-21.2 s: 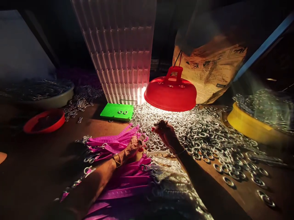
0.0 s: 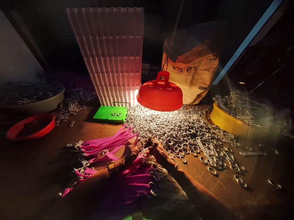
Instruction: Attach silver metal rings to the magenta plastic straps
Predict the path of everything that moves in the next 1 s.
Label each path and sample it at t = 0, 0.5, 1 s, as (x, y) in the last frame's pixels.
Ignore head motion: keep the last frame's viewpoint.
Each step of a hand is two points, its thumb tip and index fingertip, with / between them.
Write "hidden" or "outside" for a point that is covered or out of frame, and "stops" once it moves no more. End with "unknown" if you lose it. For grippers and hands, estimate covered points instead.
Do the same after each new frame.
translucent strap with ring: (145, 150) (141, 146) (154, 141)
left hand: (144, 143)/(144, 146) (140, 149)/(139, 152) (137, 131)/(140, 140)
right hand: (148, 143)/(148, 144) (146, 145)/(146, 144) (153, 122)/(154, 123)

